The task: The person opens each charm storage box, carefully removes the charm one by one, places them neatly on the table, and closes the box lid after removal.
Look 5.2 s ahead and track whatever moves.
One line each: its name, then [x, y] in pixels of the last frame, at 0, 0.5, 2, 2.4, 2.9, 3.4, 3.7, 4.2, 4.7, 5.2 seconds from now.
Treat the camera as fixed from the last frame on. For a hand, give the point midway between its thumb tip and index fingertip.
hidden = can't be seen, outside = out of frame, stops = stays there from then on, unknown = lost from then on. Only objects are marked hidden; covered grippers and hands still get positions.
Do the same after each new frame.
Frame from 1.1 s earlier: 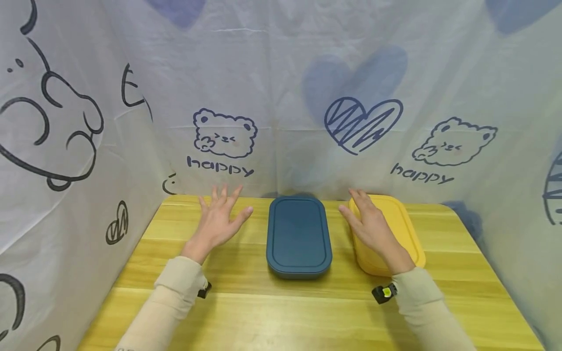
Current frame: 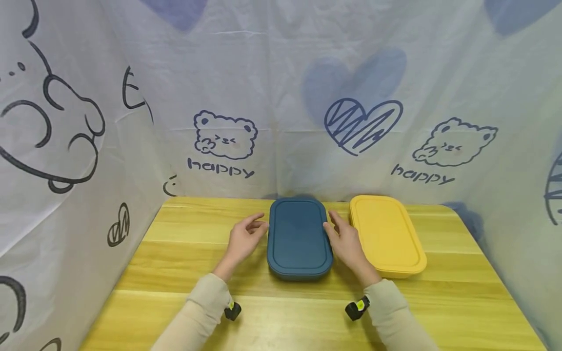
left hand: [265, 216] [268, 223] [270, 228] [270, 227] [270, 226] [270, 225] [270, 225] [269, 224] [268, 222] [265, 222]

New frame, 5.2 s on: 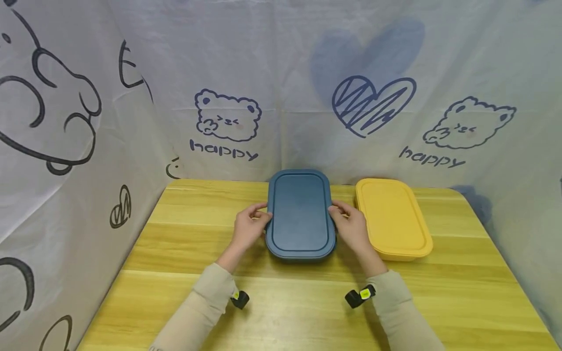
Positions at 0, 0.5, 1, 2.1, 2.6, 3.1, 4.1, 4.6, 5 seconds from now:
dark blue box lid: [300, 213] [291, 214] [284, 214] [275, 216] [273, 219] [268, 221] [260, 226] [253, 227] [247, 229]
left hand: [269, 207] [260, 209] [255, 211] [260, 222] [256, 214] [255, 183] [250, 180] [239, 183] [230, 187]
right hand: [326, 202] [317, 203] [308, 199] [284, 195] [272, 198] [264, 200] [252, 204] [260, 222] [260, 244]

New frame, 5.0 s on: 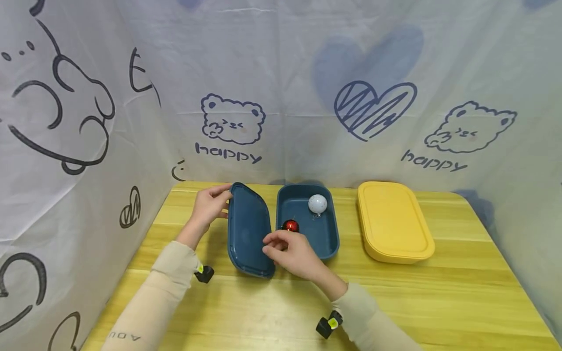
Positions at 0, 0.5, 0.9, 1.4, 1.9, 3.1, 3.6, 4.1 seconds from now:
dark blue box lid: [250, 230] [246, 232] [243, 235] [242, 238] [244, 240] [246, 241] [244, 241] [233, 239]
left hand: [234, 188] [226, 194] [223, 197] [221, 205] [223, 215] [222, 238] [225, 246] [216, 246]
right hand: [263, 244] [263, 270] [263, 272] [263, 270] [262, 276] [264, 272] [261, 271] [248, 269]

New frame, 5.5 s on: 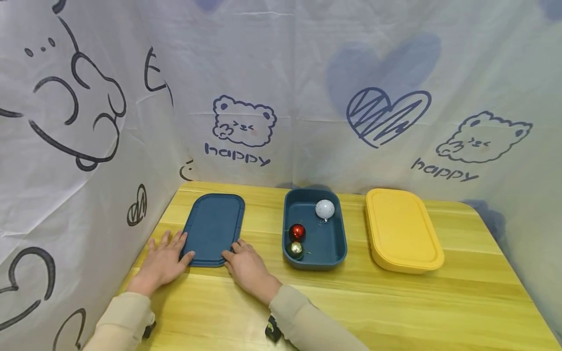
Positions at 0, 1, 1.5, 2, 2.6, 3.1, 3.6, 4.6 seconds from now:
dark blue box lid: [212, 229] [204, 223] stops
left hand: [194, 239] [183, 234] unknown
right hand: [225, 254] [215, 248] [215, 247] [230, 234] [267, 219] [300, 217] [338, 218] [416, 226]

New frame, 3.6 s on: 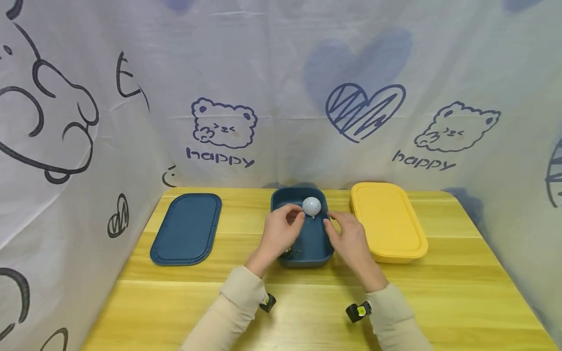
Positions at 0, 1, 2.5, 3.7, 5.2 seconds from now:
yellow box lid: [388, 219] [386, 219] [386, 219] [387, 219] [378, 206]
left hand: [302, 210] [348, 214] [357, 223] [356, 228] [344, 212]
right hand: [323, 215] [399, 217] [409, 222] [410, 221] [402, 212]

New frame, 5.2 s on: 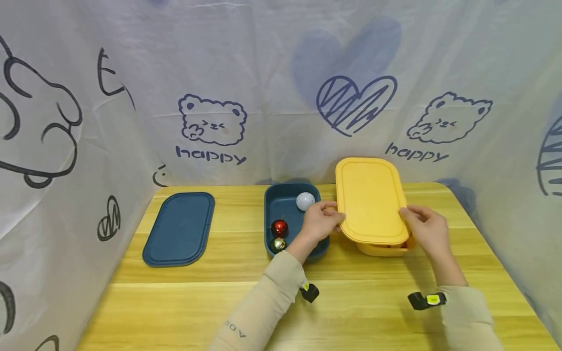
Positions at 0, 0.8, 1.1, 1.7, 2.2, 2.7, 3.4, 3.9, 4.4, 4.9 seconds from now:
yellow box lid: [371, 201] [348, 201] [338, 202] [316, 205] [297, 204] [285, 207] [269, 212] [264, 216] [259, 217] [259, 223]
left hand: [337, 207] [315, 207] [305, 209] [282, 213] [266, 217] [256, 222] [249, 228] [251, 234] [249, 225] [252, 188]
right hand: [396, 206] [372, 204] [362, 205] [340, 204] [321, 202] [306, 201] [282, 203] [270, 207] [262, 210] [256, 215]

